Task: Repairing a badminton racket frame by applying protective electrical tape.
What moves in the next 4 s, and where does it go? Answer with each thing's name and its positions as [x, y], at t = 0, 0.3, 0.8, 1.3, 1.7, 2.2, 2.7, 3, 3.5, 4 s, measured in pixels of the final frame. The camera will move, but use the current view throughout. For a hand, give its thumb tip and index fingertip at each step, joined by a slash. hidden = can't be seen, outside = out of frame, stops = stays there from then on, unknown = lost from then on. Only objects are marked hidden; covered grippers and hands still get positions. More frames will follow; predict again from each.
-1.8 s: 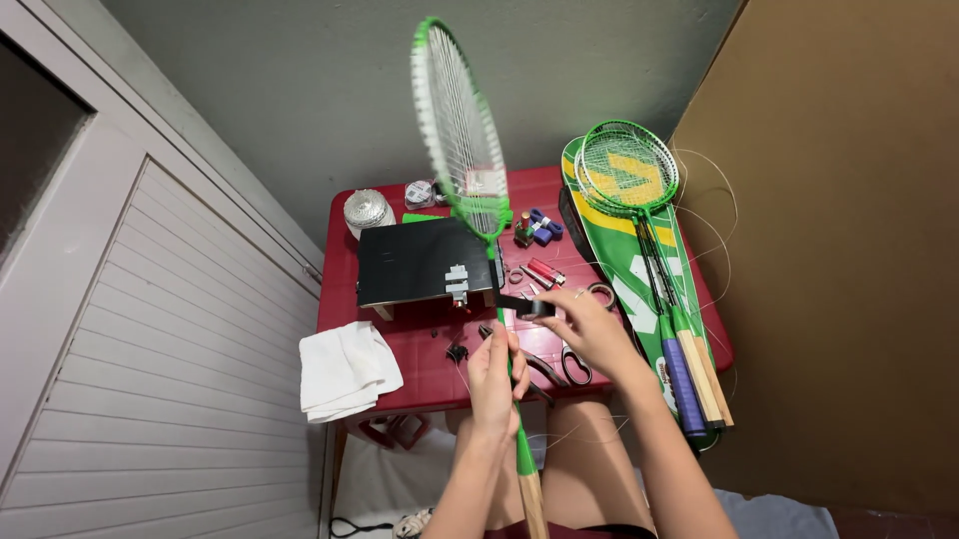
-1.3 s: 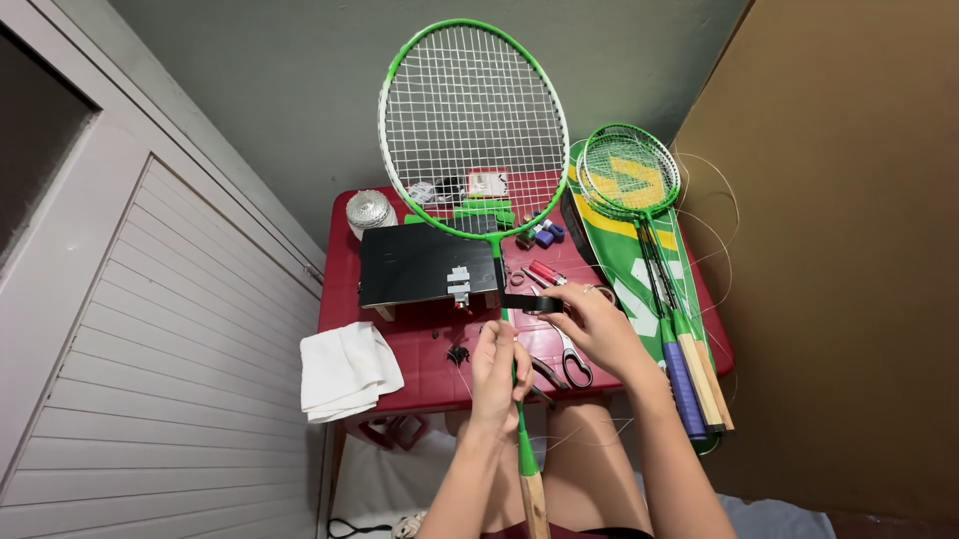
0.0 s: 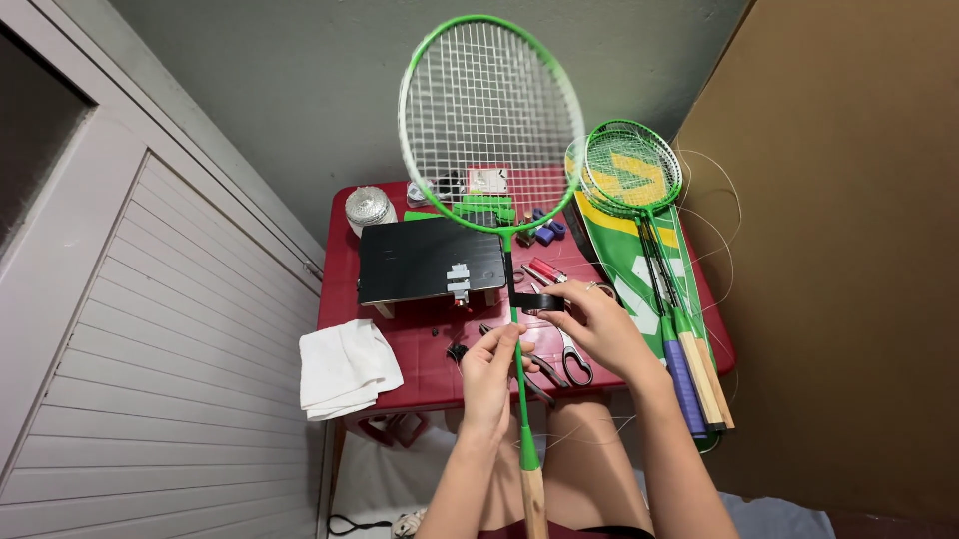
green and white badminton racket with taped shaft: [506, 247] [508, 254] [506, 252] [493, 250] [503, 253] [489, 250] [492, 250] [495, 252] [513, 254] [558, 277]
roll of black electrical tape: [545, 302] [544, 309] [553, 308] [579, 316] [586, 317] [580, 318] [574, 318] [569, 321] [564, 327] [528, 349]
left hand: [511, 331]/[525, 330] [503, 329]/[525, 334] [512, 328]/[525, 335] [494, 326]/[512, 342] [500, 325]/[520, 339] [503, 324]/[513, 329] [495, 325]/[515, 340] [495, 327]/[516, 341] [506, 320]/[521, 345] [519, 335]/[513, 346]
right hand: [544, 319]/[545, 298] [537, 324]/[543, 306] [553, 326]/[551, 309] [569, 332]/[566, 314] [572, 329]/[572, 314] [562, 330]/[563, 316] [561, 332]/[559, 317] [557, 332]/[557, 320] [557, 345]/[556, 328] [556, 303]/[534, 291]

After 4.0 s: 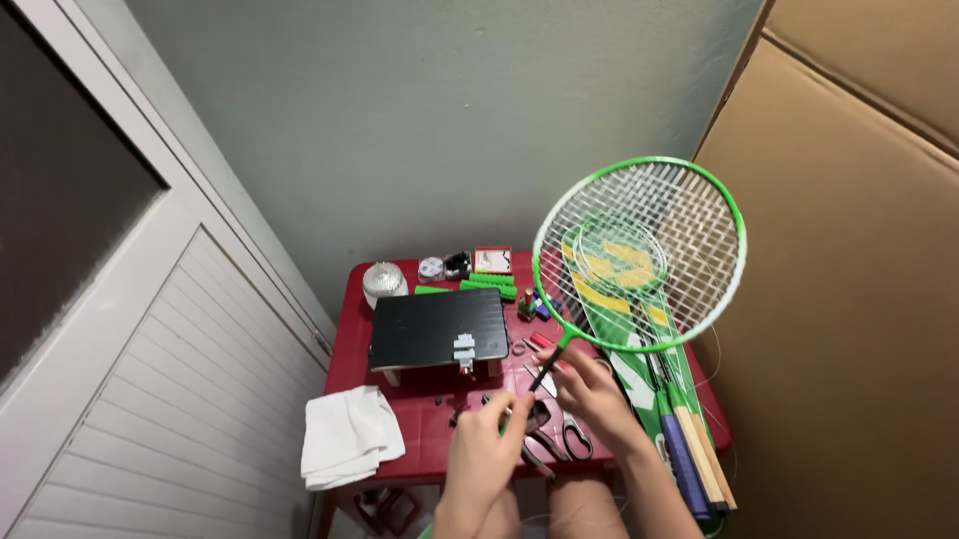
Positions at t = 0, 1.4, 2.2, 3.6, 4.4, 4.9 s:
green and white badminton racket with taped shaft: [563, 344] [536, 292] [518, 298] [532, 295] [512, 296] [508, 309]
roll of black electrical tape: [535, 415] [536, 371] [545, 377] [582, 368] [559, 370] [552, 380]
left hand: [527, 400]/[521, 411] [495, 410]/[507, 423] [512, 419]/[524, 435] [521, 395]/[544, 413] [505, 385]/[525, 403] [509, 389]/[523, 422]
right hand: [562, 369]/[541, 357] [523, 353]/[505, 341] [531, 392]/[535, 353] [573, 373]/[570, 359] [550, 376]/[549, 360] [548, 387]/[545, 368]

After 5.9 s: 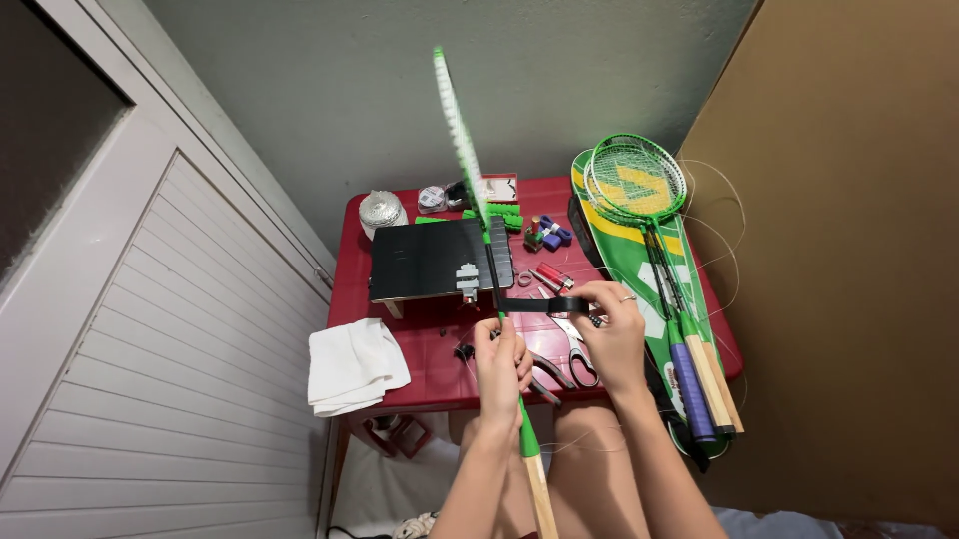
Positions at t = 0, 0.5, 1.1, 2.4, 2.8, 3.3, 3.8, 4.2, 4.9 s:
green and white badminton racket with taped shaft: [489, 244] [492, 234] [509, 228] [529, 236] [507, 228] [505, 228] [488, 230] [495, 234] [543, 255]
roll of black electrical tape: [571, 307] [564, 304] [566, 304] [566, 330] [583, 332] [583, 333] [571, 332] [570, 330] [537, 348]
left hand: [506, 321]/[510, 330] [497, 319]/[512, 331] [513, 327]/[507, 320] [511, 320]/[511, 321] [498, 318]/[505, 325] [493, 321]/[510, 325] [495, 318]/[511, 333] [491, 320]/[513, 337] [509, 325]/[509, 307]
right hand: [574, 310]/[575, 295] [571, 310]/[569, 295] [572, 309]/[571, 293] [557, 338]/[559, 314] [570, 341]/[571, 316] [573, 340]/[574, 319] [560, 338]/[559, 318] [561, 338]/[561, 318] [540, 367]/[540, 338]

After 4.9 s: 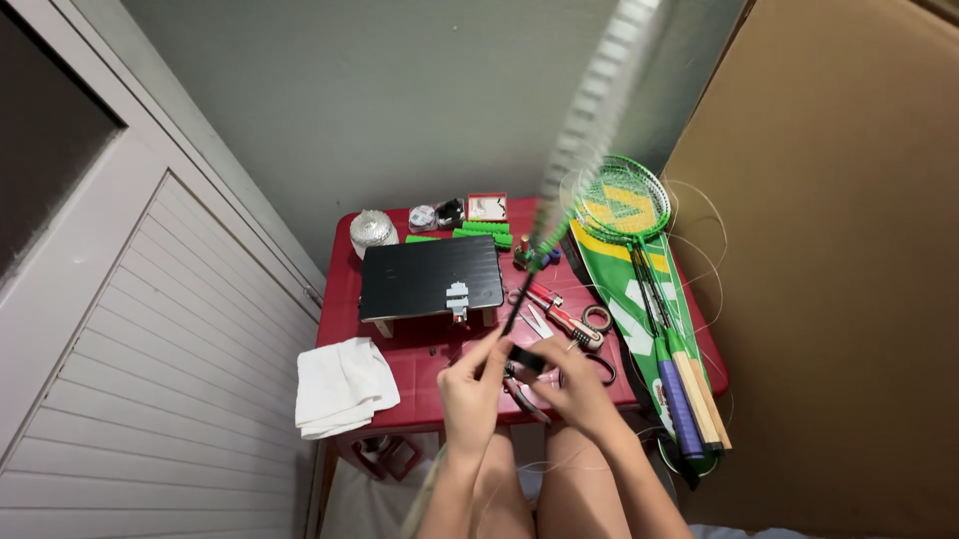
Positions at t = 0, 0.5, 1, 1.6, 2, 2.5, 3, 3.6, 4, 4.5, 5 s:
green and white badminton racket with taped shaft: [533, 269] [568, 283] [560, 242] [549, 231] [523, 224] [531, 225] [526, 227] [539, 226] [559, 227] [538, 204] [514, 191]
roll of black electrical tape: [527, 362] [513, 365] [505, 333] [527, 340] [525, 347] [532, 345] [528, 339] [528, 340] [545, 338] [530, 311] [534, 316]
left hand: [500, 339]/[500, 321] [513, 344]/[507, 326] [491, 329]/[478, 329] [488, 330]/[481, 331] [486, 335]/[493, 344] [492, 341]/[507, 358] [517, 353]/[519, 347] [511, 357]/[516, 360] [517, 357]/[529, 360] [501, 345]/[497, 341] [496, 336]/[498, 332]
right hand: [530, 381]/[530, 352] [559, 296]/[542, 290] [520, 301]/[504, 293] [517, 313]/[510, 309] [510, 315]/[503, 305] [518, 317]/[500, 308] [513, 316]/[504, 308] [517, 319]/[517, 310] [543, 291]/[519, 296] [530, 330]/[532, 284] [523, 331]/[536, 310]

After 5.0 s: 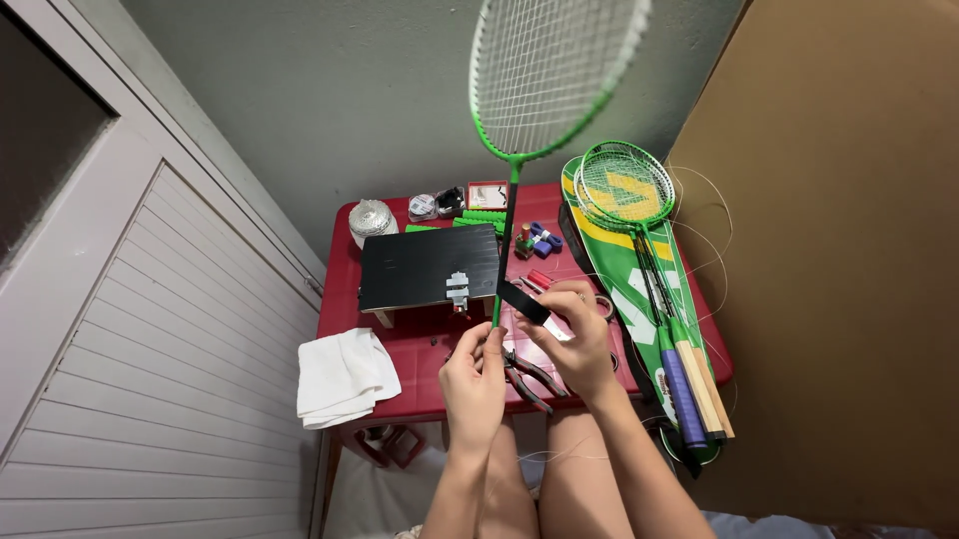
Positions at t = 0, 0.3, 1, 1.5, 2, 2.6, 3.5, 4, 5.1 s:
green and white badminton racket with taped shaft: [514, 184] [515, 187] [497, 195] [510, 199] [508, 199] [591, 228] [555, 210] [572, 204] [563, 197]
roll of black electrical tape: [535, 311] [542, 317] [550, 324] [549, 326] [526, 325] [517, 322] [526, 342] [549, 327] [542, 325]
left hand: [496, 331]/[499, 328] [495, 342]/[513, 349] [494, 333]/[514, 331] [499, 337]/[512, 343] [490, 331]/[508, 349] [503, 350]/[492, 343] [507, 360]/[518, 379] [525, 365]/[504, 359] [522, 360]/[538, 380]
right hand: [524, 326]/[537, 306] [534, 333]/[541, 315] [537, 339]/[546, 313] [538, 344]/[548, 314] [532, 348]/[532, 314] [541, 288]/[526, 278] [522, 339]/[501, 321] [520, 324]/[513, 313] [535, 323]/[517, 300]

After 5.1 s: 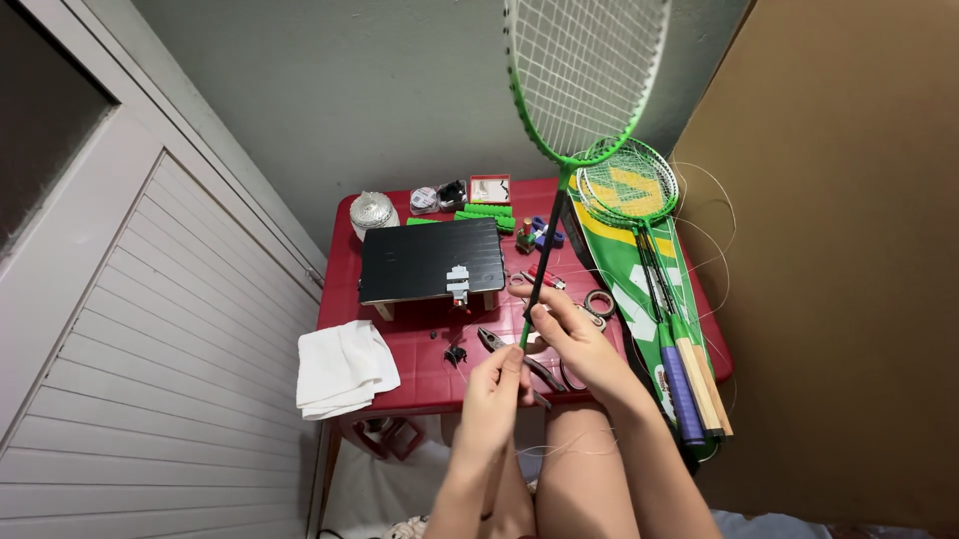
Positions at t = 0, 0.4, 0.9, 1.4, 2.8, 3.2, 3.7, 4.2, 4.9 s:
green and white badminton racket with taped shaft: [562, 189] [536, 176] [504, 179] [497, 175] [531, 187] [546, 198] [645, 234] [633, 213] [600, 184]
roll of black electrical tape: [539, 317] [536, 323] [545, 340] [548, 334] [544, 333] [526, 340] [555, 351] [542, 335] [530, 345]
left hand: [520, 353]/[536, 373] [513, 345]/[509, 341] [493, 348]/[505, 355] [483, 342]/[499, 354] [495, 330]/[515, 345] [502, 324]/[500, 317] [530, 357]/[510, 328] [508, 351]/[492, 353] [516, 373]/[533, 407]
right hand: [533, 315]/[515, 293] [525, 346]/[538, 333] [529, 356]/[543, 334] [527, 347]/[544, 327] [529, 347]/[543, 325] [521, 357]/[534, 335] [575, 290]/[561, 291] [548, 325]/[524, 303] [551, 333]/[530, 334]

